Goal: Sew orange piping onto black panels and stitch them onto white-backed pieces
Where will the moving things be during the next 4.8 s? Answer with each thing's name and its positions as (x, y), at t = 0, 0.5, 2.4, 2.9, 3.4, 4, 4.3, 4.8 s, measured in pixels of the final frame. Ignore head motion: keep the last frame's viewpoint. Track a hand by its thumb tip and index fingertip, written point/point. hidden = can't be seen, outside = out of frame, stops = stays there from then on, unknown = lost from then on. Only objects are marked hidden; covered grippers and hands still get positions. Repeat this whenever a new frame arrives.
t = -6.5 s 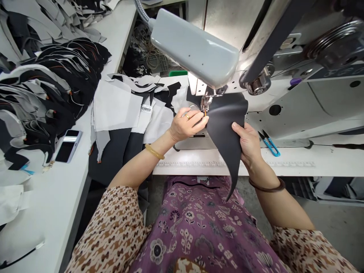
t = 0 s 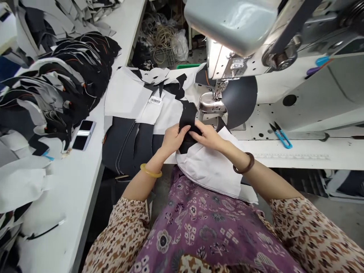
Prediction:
white-backed black fabric piece: (213, 163) (223, 143) (246, 131) (256, 131) (258, 135) (269, 124) (266, 114) (269, 108)
blue thread snips: (281, 136) (281, 136) hidden hidden (313, 139) (324, 139) stops
left hand: (189, 127)/(188, 130) (205, 94)/(203, 87) (210, 110)/(217, 105) (211, 112)/(217, 104) (211, 112)/(218, 105) (212, 115)/(219, 108) (215, 117)/(220, 114) (214, 110)/(220, 110)
right hand: (192, 132)/(189, 127) (213, 105)/(217, 109) (228, 77)/(225, 81) (293, 127)/(290, 125) (302, 138)/(299, 131) (234, 134)/(226, 136) (243, 130)/(233, 133) (243, 123)/(232, 126)

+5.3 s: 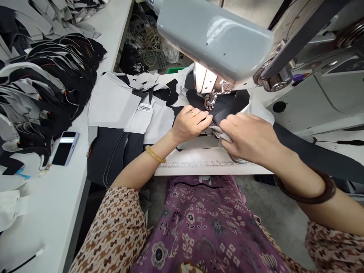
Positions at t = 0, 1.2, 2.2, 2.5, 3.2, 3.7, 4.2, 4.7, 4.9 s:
white-backed black fabric piece: (259, 121) (283, 117) (269, 137) (277, 145) (283, 140) (276, 130) (283, 125) (276, 133) (278, 147)
right hand: (225, 139)/(230, 136) (236, 128)/(232, 136) (227, 147)/(230, 145) (230, 135)/(238, 133) (224, 139)/(219, 145) (228, 129)/(224, 136) (226, 125)/(225, 127) (221, 127)/(219, 133) (226, 141)/(229, 138)

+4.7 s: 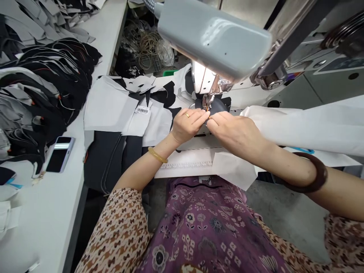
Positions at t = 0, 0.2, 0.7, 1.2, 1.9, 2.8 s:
white-backed black fabric piece: (273, 130) (275, 143) (253, 150) (269, 147) (270, 145) (262, 148)
right hand: (220, 127)/(218, 132) (225, 140)/(228, 137) (236, 141)/(239, 133) (230, 124)/(236, 119) (238, 139)/(228, 141) (219, 137)/(214, 141)

